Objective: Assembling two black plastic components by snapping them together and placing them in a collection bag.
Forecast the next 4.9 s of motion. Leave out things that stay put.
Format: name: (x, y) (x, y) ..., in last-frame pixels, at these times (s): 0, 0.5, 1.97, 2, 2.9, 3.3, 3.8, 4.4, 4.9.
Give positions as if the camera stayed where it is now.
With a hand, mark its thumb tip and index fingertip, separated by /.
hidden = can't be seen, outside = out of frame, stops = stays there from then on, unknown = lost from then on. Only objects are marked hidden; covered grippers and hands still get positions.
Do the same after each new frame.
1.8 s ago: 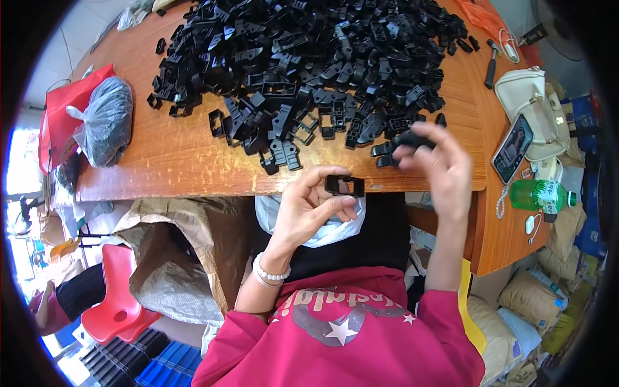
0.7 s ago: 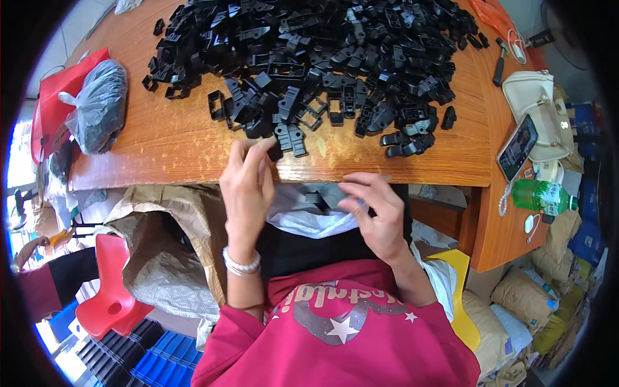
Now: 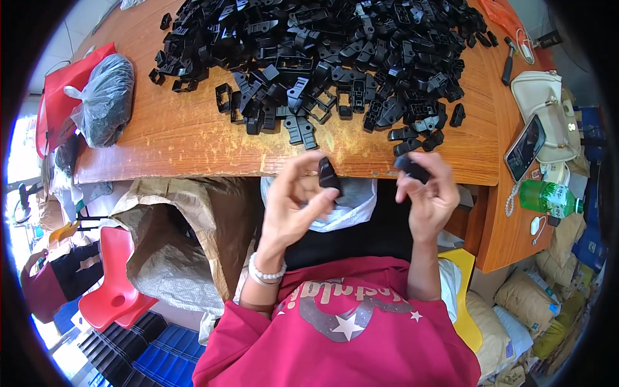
black plastic insert: (413, 168) (347, 186) hidden hidden hidden hidden hidden hidden hidden
black plastic frame: (293, 130) (293, 130) (267, 145) (266, 145) (312, 188) hidden hidden hidden hidden
black plastic insert: (407, 146) (407, 146) (355, 170) (349, 168) (326, 182) hidden hidden hidden hidden
black plastic frame: (308, 134) (308, 134) (308, 134) (308, 134) (308, 134) (309, 149) (330, 175) (337, 184) (332, 191)
black plastic insert: (401, 134) (401, 134) (401, 134) (401, 134) (401, 134) (401, 134) (399, 143) (354, 182) (344, 187)
left hand: (332, 192)/(316, 153) (344, 201)/(340, 173) (268, 143)/(257, 140) (269, 147)/(257, 140) (315, 199)/(314, 174) (299, 158)/(299, 140) (320, 176)/(332, 157) (343, 200)/(344, 171) (322, 172)/(311, 153)
right hand: (401, 178)/(417, 155) (354, 196)/(350, 184) (354, 178)/(353, 164) (351, 176)/(349, 160) (330, 196)/(329, 170) (379, 165)/(379, 146) (393, 157)/(399, 131) (355, 194)/(356, 173) (345, 196)/(348, 176)

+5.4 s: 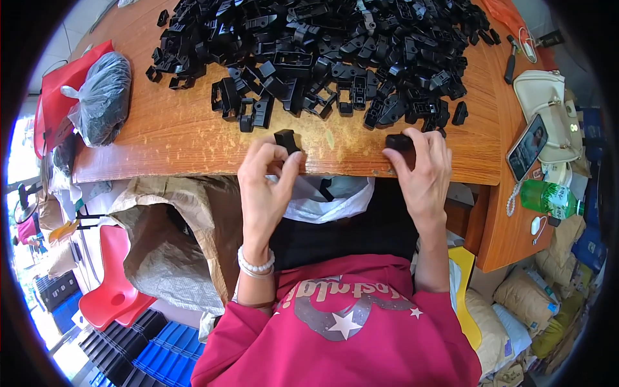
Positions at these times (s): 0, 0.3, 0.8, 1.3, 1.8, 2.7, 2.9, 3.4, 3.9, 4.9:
black plastic frame: (287, 142) (327, 170) (336, 178) (329, 183) hidden hidden hidden hidden hidden hidden
black plastic insert: (399, 142) (398, 146) (353, 178) (343, 180) hidden hidden hidden hidden hidden hidden
black plastic frame: (261, 112) (261, 112) (261, 112) (261, 112) (269, 122) (323, 165) (320, 169) hidden hidden hidden
black plastic insert: hidden hidden (390, 112) (390, 112) (389, 122) (340, 167) (335, 164) hidden hidden hidden
black plastic frame: (247, 115) (247, 115) (247, 115) (247, 115) (247, 115) (247, 115) (247, 115) (253, 113) (288, 145) (319, 168)
black plastic insert: hidden hidden hidden hidden hidden (369, 112) (369, 112) (369, 112) (373, 111) (340, 162)
left hand: (299, 156)/(286, 159) (327, 182)/(321, 155) (341, 194)/(337, 166) (323, 176)/(315, 146) (265, 128)/(252, 124) (329, 177)/(328, 155) (328, 177)/(328, 152) (257, 126)/(247, 115) (302, 162)/(292, 148) (328, 177)/(325, 151)
right hand: (398, 148)/(408, 130) (394, 153)/(403, 135) (349, 191)/(355, 168) (348, 189)/(346, 168) (391, 128)/(397, 115) (341, 180)/(344, 170) (337, 182)/(341, 170) (366, 147)/(360, 128) (381, 142)/(364, 121) (340, 171)/(337, 144)

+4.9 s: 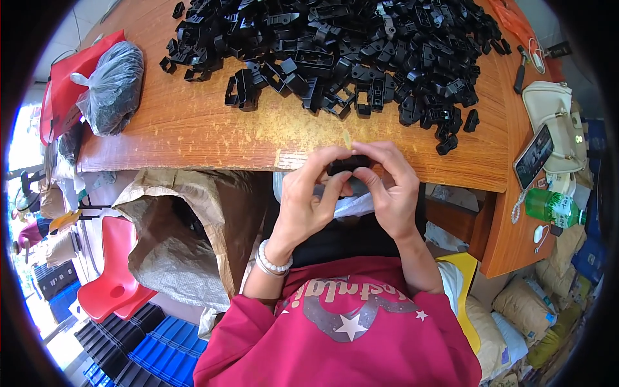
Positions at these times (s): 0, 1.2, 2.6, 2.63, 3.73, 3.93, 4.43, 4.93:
black plastic frame: hidden (343, 145) (341, 149) (342, 149) (342, 165) (341, 168) (341, 180) hidden
black plastic insert: hidden (382, 107) (382, 107) (382, 107) (358, 166) (358, 170) (354, 178) hidden
left hand: (344, 177)/(343, 151) (332, 168)/(320, 146) (327, 164)/(338, 139) (329, 161)/(344, 138) (344, 177)/(344, 151) (344, 181)/(346, 155) (336, 190)/(337, 173) (306, 173)/(302, 168)
right hand: (356, 172)/(355, 146) (372, 138)/(374, 128) (359, 186)/(360, 169) (367, 171)/(370, 154) (364, 171)/(360, 156) (364, 174)/(360, 160) (348, 188)/(355, 172) (359, 209)/(364, 201)

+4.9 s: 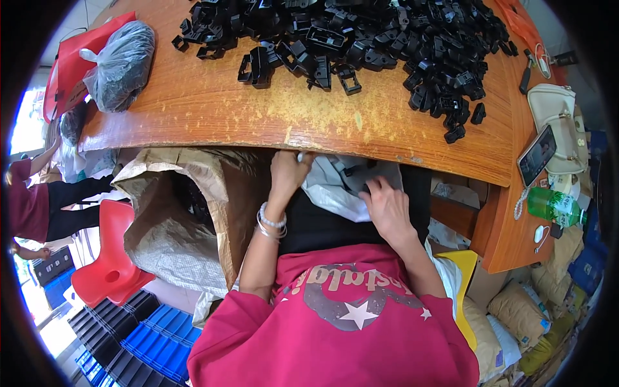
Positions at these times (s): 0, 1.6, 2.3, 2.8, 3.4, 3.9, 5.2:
white woven collection bag: (343, 186) (358, 191) stops
black plastic frame: hidden (302, 87) (342, 140) (351, 147) (367, 155) hidden hidden
black plastic insert: hidden (384, 114) (385, 125) (369, 144) (384, 151) hidden hidden
black plastic frame: hidden hidden (311, 69) (311, 69) (311, 69) (314, 71) (361, 158)
black plastic insert: hidden (441, 119) (441, 119) (441, 119) (441, 119) (441, 119) (381, 153)
left hand: (312, 158)/(308, 153) (308, 104)/(303, 69) (343, 150)/(338, 115) (356, 161)/(351, 136) (367, 167)/(368, 140) (303, 84)/(310, 64) (362, 171)/(368, 139)
right hand: (364, 196)/(370, 189) (378, 126)/(390, 105) (389, 137)/(396, 119) (372, 157)/(377, 145) (378, 162)/(387, 135) (437, 139)/(443, 130) (374, 170)/(376, 146)

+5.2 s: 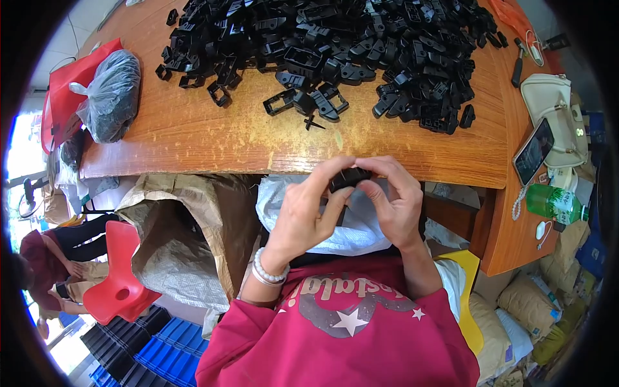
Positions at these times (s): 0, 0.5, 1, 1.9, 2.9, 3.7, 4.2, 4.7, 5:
black plastic frame: (280, 102) (281, 102) (335, 165) hidden hidden hidden hidden hidden hidden
black plastic insert: (432, 124) (422, 127) (372, 166) hidden hidden hidden hidden hidden hidden
black plastic frame: (304, 103) (304, 103) (304, 103) (307, 106) (344, 176) hidden hidden hidden hidden
black plastic insert: hidden hidden (415, 120) (415, 120) (370, 173) hidden hidden hidden hidden
black plastic frame: (324, 105) (324, 105) (324, 105) (324, 105) (324, 105) (318, 94) (328, 135) (338, 161) (347, 160)
black plastic insert: hidden hidden (398, 115) (398, 115) (398, 115) (395, 117) (386, 128) (360, 159) (367, 157)
left hand: (345, 191)/(348, 160) (277, 113)/(267, 102) (345, 182)/(337, 149) (311, 101)/(307, 97) (355, 194)/(350, 163) (324, 116)/(321, 92) (321, 136)/(328, 118) (352, 175)/(353, 147) (353, 171)/(352, 141)
right hand: (358, 189)/(358, 164) (421, 139)/(431, 126) (384, 176)/(388, 162) (399, 153)/(396, 136) (369, 182)/(375, 161) (401, 128)/(401, 111) (393, 147)/(395, 128) (366, 169)/(367, 153) (367, 168)/(373, 143)

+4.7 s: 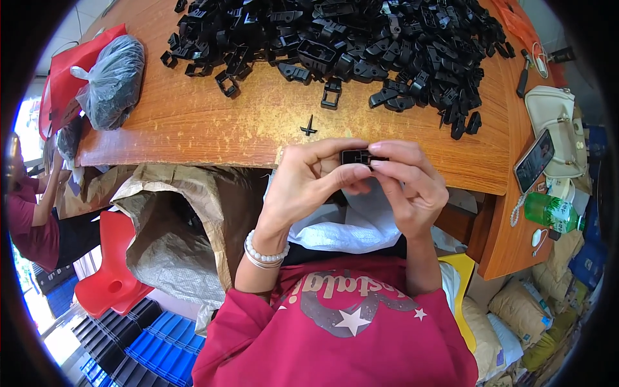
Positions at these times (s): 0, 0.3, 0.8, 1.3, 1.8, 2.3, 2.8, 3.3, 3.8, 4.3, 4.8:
black plastic frame: (331, 94) (331, 94) (331, 94) (361, 147) (358, 152) (357, 156) (355, 159) (359, 156) hidden hidden hidden
black plastic insert: (399, 104) (399, 104) (400, 107) (377, 147) (371, 148) (374, 155) (373, 152) (378, 153) hidden hidden hidden
black plastic frame: (295, 73) (295, 73) (295, 73) (295, 73) (295, 73) (295, 73) (295, 73) (295, 73) (299, 84) (324, 113) (339, 136)
black plastic insert: (383, 98) (383, 98) (383, 98) (383, 98) (383, 98) (383, 98) (383, 98) (383, 98) (379, 100) (382, 107) (359, 136)
left hand: (361, 174)/(363, 146) (363, 170)/(364, 140) (337, 103)/(323, 82) (356, 160)/(360, 135) (353, 166)/(353, 142) (353, 172)/(353, 148) (356, 171)/(358, 138) (354, 169)/(359, 138) (294, 99)/(283, 91) (318, 130)/(315, 100) (343, 151)/(339, 122)
right hand: (377, 168)/(379, 153) (377, 168)/(383, 144) (406, 117)/(406, 101) (376, 158)/(385, 142) (377, 165)/(384, 147) (375, 168)/(384, 154) (375, 167)/(386, 132) (372, 169)/(379, 142) (383, 106)/(384, 91) (386, 125)/(387, 100) (363, 153)/(359, 129)

